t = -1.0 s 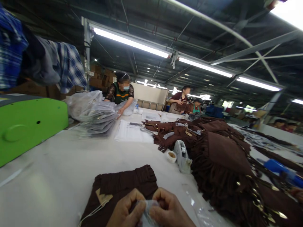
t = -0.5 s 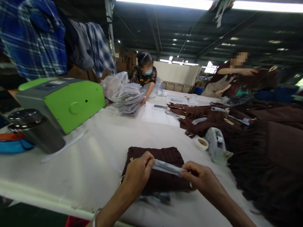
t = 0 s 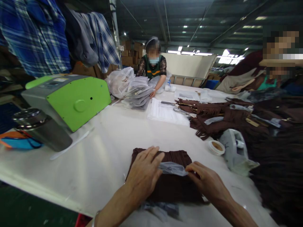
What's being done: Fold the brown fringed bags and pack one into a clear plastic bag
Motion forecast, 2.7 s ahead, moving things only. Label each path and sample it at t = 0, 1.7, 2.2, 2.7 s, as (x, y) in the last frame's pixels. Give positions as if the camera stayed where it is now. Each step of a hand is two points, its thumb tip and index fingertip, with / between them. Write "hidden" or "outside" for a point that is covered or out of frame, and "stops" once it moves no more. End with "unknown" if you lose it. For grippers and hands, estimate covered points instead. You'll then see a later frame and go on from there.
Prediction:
right hand: (189, 172)/(187, 175) (179, 120)/(179, 122) (172, 117)/(174, 117) (171, 117)/(173, 116)

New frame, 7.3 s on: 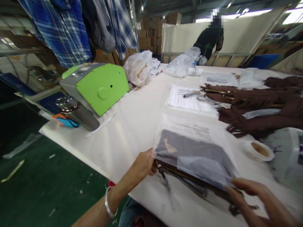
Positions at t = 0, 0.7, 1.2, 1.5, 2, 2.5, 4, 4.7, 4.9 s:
brown fringed bag: (193, 163) (185, 154) (181, 150) (172, 148) (173, 144) (175, 147) (179, 146) (184, 151) (183, 150)
clear plastic bag: (192, 151) (178, 148) (173, 145) (167, 146) (169, 143) (174, 148) (177, 147) (183, 151) (179, 148)
left hand: (158, 150)/(160, 158) (152, 161)/(151, 165) (146, 165)/(144, 173) (157, 180)/(154, 185) (207, 167)/(209, 168) (207, 169)/(206, 169) (222, 187)/(220, 180) (223, 189)/(227, 188) (205, 164)/(211, 161)
right hand: (213, 194)/(215, 187) (160, 163)/(160, 167) (152, 156)/(151, 160) (199, 162)/(195, 161) (213, 163)/(212, 163) (227, 171)/(222, 173) (232, 168)/(227, 166) (247, 182)/(241, 187) (238, 183)/(236, 188)

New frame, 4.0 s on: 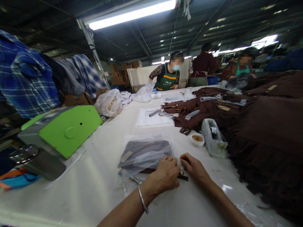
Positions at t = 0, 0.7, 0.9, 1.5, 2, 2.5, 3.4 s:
clear plastic bag: (144, 160) (146, 160) (144, 160) (143, 161) (142, 161) (147, 168) (154, 176)
left hand: (181, 179)/(178, 174) (176, 179)/(178, 177) (164, 165)/(167, 160) (162, 159)/(163, 160) (152, 169)/(157, 166) (177, 171)/(177, 173) (174, 167)/(174, 155)
right hand: (182, 160)/(182, 160) (186, 165)/(187, 171) (178, 167)/(180, 173) (159, 175)/(155, 167) (151, 191)/(146, 191) (182, 165)/(183, 168) (189, 195)/(192, 199)

